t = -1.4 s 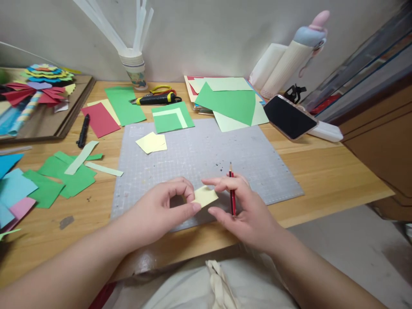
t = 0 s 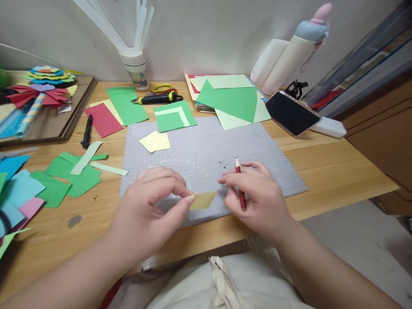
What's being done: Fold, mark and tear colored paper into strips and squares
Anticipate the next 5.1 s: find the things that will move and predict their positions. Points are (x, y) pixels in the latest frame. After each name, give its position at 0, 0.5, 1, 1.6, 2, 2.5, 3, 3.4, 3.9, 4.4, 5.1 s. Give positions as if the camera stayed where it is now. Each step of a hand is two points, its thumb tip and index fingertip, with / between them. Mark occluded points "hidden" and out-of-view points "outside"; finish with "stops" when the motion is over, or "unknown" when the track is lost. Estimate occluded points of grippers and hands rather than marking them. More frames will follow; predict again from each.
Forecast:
red pencil: (240, 185) (229, 197) (239, 202) (237, 204) (231, 198) (236, 199) (237, 204) (244, 201) (232, 203) (244, 195) (231, 212)
small yellow paper square: (202, 201) (202, 203) (207, 209) (203, 220) (203, 216) (204, 213) (202, 209) (203, 210) (202, 210) (207, 212) (204, 215)
left hand: (190, 196)/(188, 205) (195, 197)/(197, 195) (185, 203)/(186, 209) (209, 203)/(209, 206) (207, 203)/(205, 195) (199, 195)/(202, 198) (189, 181)/(199, 189) (206, 201)/(200, 197) (206, 202)/(201, 209) (201, 203)/(198, 210) (193, 209)/(195, 215)
right hand: (233, 191)/(225, 193) (214, 199)/(217, 208) (222, 203)/(222, 213) (219, 210)/(220, 215) (209, 203)/(214, 200) (213, 198)/(212, 199) (221, 201)/(211, 202) (225, 204)/(216, 191) (214, 205)/(210, 210) (234, 200)/(223, 202) (217, 214)/(211, 225)

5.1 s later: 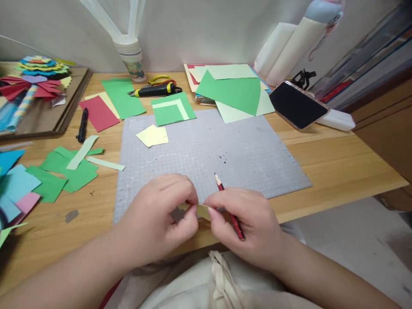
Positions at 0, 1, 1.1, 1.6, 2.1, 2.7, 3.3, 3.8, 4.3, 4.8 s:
red pencil: (230, 209) (243, 173) (240, 168) (228, 173) (226, 174) (232, 182) (231, 186) (235, 151) (233, 115) (231, 93)
small yellow paper square: (202, 211) (205, 188) (208, 187) (209, 188) (209, 189) (208, 188) (209, 190) (213, 151) (157, 137) (158, 136)
short yellow paper strip: hidden hidden hidden hidden hidden (194, 181) (196, 181) (194, 187) (161, 178) (121, 172)
left hand: (190, 206)/(192, 212) (192, 181)/(193, 189) (194, 185)/(189, 198) (194, 187)/(196, 182) (193, 188)/(197, 177) (197, 206)/(199, 185) (216, 230)/(200, 187) (194, 185)/(193, 179) (154, 181)/(157, 175) (77, 147)/(54, 135)
right hand: (216, 211)/(209, 221) (219, 177)/(230, 174) (219, 173)/(228, 170) (219, 176)/(221, 175) (222, 178)/(220, 174) (222, 183)/(226, 184) (224, 186)/(224, 186) (230, 154)/(230, 154) (162, 127)/(162, 126) (219, 102)/(228, 87)

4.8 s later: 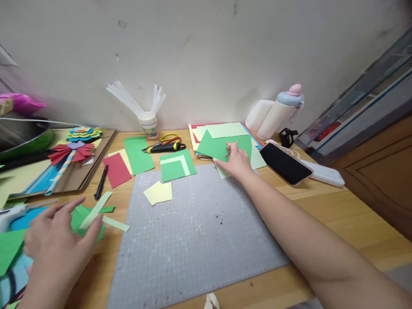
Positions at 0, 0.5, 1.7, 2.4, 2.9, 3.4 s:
red pencil: (229, 154) (227, 148) (226, 146) outside outside (215, 292)
short yellow paper strip: (130, 234) (99, 226) stops
long yellow paper sheet: hidden hidden (193, 245) (190, 263) (189, 264) (173, 267)
large green paper sheet: (225, 146) (236, 146) (235, 148) (231, 153) stops
large pale green paper sheet: (252, 160) (258, 156) (259, 161) (236, 171) stops
left hand: (100, 210)/(85, 199) (187, 184)/(187, 167) outside/(202, 302) outside outside outside
right hand: (219, 160)/(226, 149) (224, 151)/(224, 145) (217, 147)/(219, 143) outside outside (204, 308)/(199, 305)

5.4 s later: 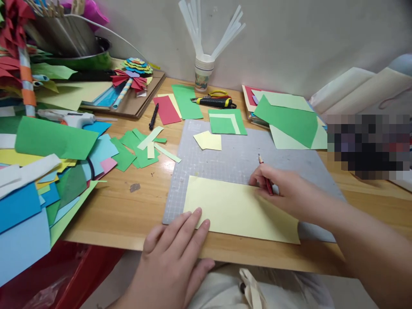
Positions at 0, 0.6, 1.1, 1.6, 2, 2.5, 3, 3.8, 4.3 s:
red pencil: (266, 178) (265, 224) (239, 228) (230, 230) (228, 230) (229, 230) (229, 228) (228, 227) (234, 230)
long yellow paper sheet: (241, 209) (221, 196) (225, 196) (231, 201) (230, 201) (228, 201) (227, 200) (227, 199) (223, 197)
left hand: (213, 256)/(211, 226) (166, 219)/(178, 213) (166, 216)/(179, 208) (165, 241)/(177, 221) (167, 242)/(177, 215) (168, 241)/(175, 218) (166, 235)/(174, 217) (168, 237)/(174, 217) (171, 227)/(175, 218)
right hand: (260, 190)/(262, 190) (258, 225)/(251, 236) (234, 226)/(227, 236) (227, 236)/(218, 239) (226, 236)/(217, 239) (224, 239)/(215, 240) (223, 238)/(215, 240) (222, 235)/(216, 238) (226, 234)/(220, 238)

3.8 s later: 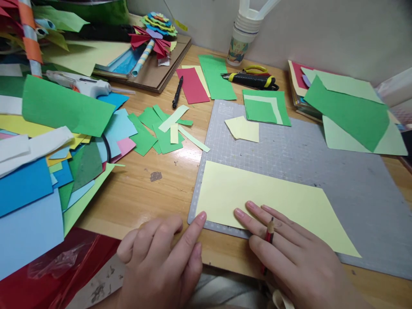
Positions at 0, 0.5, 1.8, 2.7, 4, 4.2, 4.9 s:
red pencil: (268, 239) (276, 243) (373, 158) (348, 184) outside outside (343, 213)
long yellow paper sheet: (272, 205) (266, 201) (301, 140) (266, 219) (303, 222) (314, 213) (258, 230)
left hand: (192, 238)/(202, 217) (199, 230)/(203, 218) (210, 236)/(218, 216) (217, 254)/(238, 253) (218, 216)/(223, 186) (242, 217)/(236, 231) (250, 237)/(244, 226)
right hand: (261, 248)/(249, 248) (266, 246)/(254, 247) (315, 162)/(343, 162) (315, 184)/(336, 185) unknown

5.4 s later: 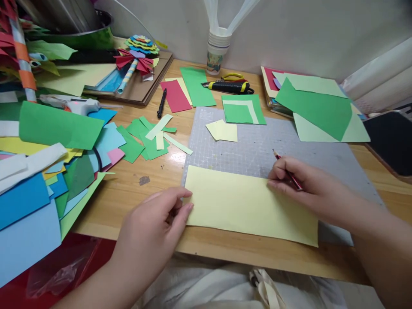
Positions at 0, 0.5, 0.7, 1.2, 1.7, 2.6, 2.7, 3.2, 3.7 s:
red pencil: (288, 171) (228, 167) (229, 165) (230, 164) (229, 163) (224, 159) stops
long yellow paper sheet: (248, 206) (244, 204) (236, 202) (237, 200) (236, 200) (233, 196) stops
left hand: (187, 206)/(188, 197) (188, 203)/(192, 199) (171, 210)/(176, 204) (179, 237)/(191, 214) (180, 237)/(189, 214) (182, 235)/(189, 210) (182, 234)/(189, 211) (179, 237)/(187, 216) (180, 238)/(186, 217)
right hand: (268, 184)/(279, 184) (221, 178)/(226, 184) (220, 175)/(224, 180) (222, 175)/(226, 180) (221, 173)/(224, 179) (217, 171)/(221, 172) stops

